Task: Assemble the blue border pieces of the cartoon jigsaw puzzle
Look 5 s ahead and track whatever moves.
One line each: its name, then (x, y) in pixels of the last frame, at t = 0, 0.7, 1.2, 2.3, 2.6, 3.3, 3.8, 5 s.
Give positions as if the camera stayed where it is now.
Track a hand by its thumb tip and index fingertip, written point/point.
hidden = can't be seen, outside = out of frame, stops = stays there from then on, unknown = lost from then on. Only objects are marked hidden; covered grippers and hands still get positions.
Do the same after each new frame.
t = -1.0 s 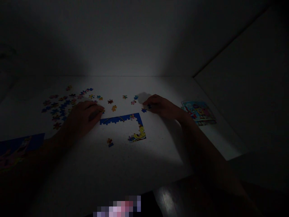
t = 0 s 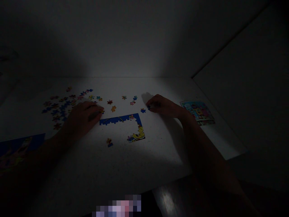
dark blue patterned puzzle piece: (149, 107) (148, 109) (126, 140) (127, 138) stops
left hand: (101, 114)/(103, 111) (101, 113)/(103, 111) (122, 143)/(122, 139) (127, 142)/(126, 135) (127, 143)/(127, 135) (125, 142)/(128, 135) (125, 141)/(128, 134) (127, 140)/(127, 135)
right hand: (151, 111)/(146, 107) (148, 111)/(149, 108) (128, 139)/(125, 140) (134, 141)/(132, 138) (136, 139)/(131, 138) (135, 141)/(131, 138) stops

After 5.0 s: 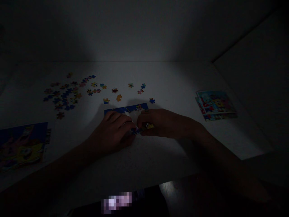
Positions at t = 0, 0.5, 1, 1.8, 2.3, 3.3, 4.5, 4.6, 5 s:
dark blue patterned puzzle piece: (135, 130) (135, 130) (135, 130) (136, 131) (136, 130) (135, 131) (126, 135) (127, 139) (121, 138)
left hand: (134, 133)/(134, 127) (133, 134)/(134, 126) (133, 134)/(134, 128) (134, 134)/(133, 128) (134, 135)/(135, 130) (134, 137)/(137, 127) (128, 137)/(125, 133) (130, 141)/(127, 136) (122, 139)/(121, 136)
right hand: (142, 134)/(140, 131) (142, 134)/(139, 131) (142, 134)/(139, 132) (142, 134)/(139, 132) (142, 134)/(139, 132) (142, 133)/(139, 132) (147, 119)/(145, 117) (152, 106)/(150, 104) (152, 105)/(152, 102)

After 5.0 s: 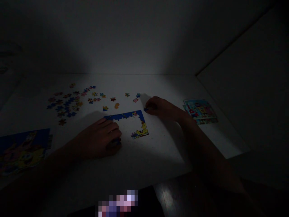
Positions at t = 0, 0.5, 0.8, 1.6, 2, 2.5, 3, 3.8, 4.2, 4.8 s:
blue and teal puzzle piece: (138, 95) (138, 95) (138, 95) (143, 101) (145, 101) hidden hidden hidden hidden hidden
left hand: (119, 143)/(118, 140) (125, 145)/(121, 140) (121, 142)/(119, 140) (120, 143)/(120, 138) (118, 144)/(118, 140) (108, 138)/(109, 132) (109, 142)/(111, 133) (117, 144)/(121, 136) (117, 143)/(118, 139) (115, 139)/(117, 137)
right hand: (146, 112)/(146, 109) (146, 110)/(146, 107) (144, 101)/(138, 95) (144, 103)/(146, 102) (145, 103)/(144, 99) stops

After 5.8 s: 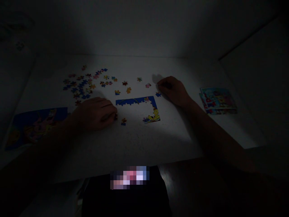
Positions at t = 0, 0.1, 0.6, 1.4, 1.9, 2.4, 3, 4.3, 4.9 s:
left hand: (114, 114)/(115, 115) (112, 112)/(114, 112) (125, 129)/(122, 120) (129, 127)/(121, 121) (128, 127)/(122, 122) (128, 126)/(121, 123) (128, 127)/(123, 121) (127, 125)/(121, 122) (125, 121)/(123, 118)

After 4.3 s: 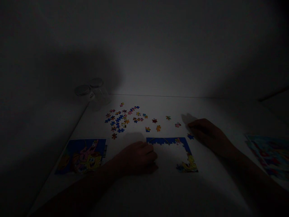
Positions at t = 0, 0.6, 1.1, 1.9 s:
left hand: (156, 168)/(150, 162) (156, 165)/(152, 159) (157, 164)/(151, 157) (156, 165)/(151, 151)

